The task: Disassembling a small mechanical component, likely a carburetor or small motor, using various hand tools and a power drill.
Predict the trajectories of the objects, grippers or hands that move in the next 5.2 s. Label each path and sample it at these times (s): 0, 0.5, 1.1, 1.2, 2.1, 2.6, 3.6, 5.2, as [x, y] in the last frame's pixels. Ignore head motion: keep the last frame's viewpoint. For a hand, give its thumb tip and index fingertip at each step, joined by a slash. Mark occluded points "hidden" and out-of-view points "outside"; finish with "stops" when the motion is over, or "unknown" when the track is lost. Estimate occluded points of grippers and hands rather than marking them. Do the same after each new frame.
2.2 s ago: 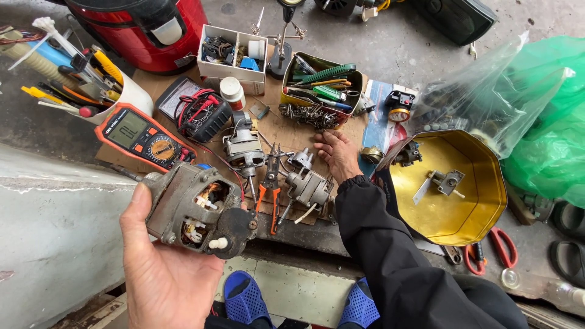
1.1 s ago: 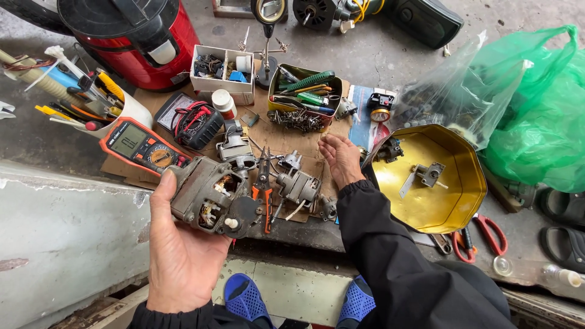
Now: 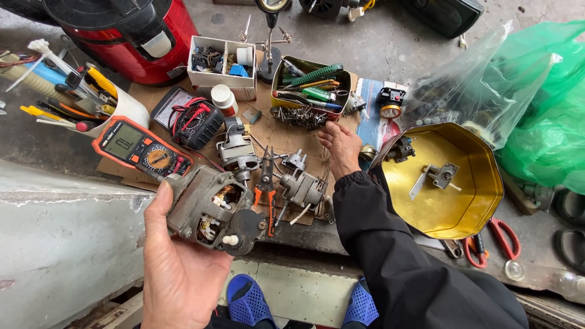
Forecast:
right hand: [330, 124]/[329, 124] [331, 125]/[331, 124] [339, 129]/[334, 128] [338, 130]/[335, 129] [335, 127]/[333, 128] [330, 125]/[328, 125] [310, 128]/[308, 132] [330, 117]/[325, 127]

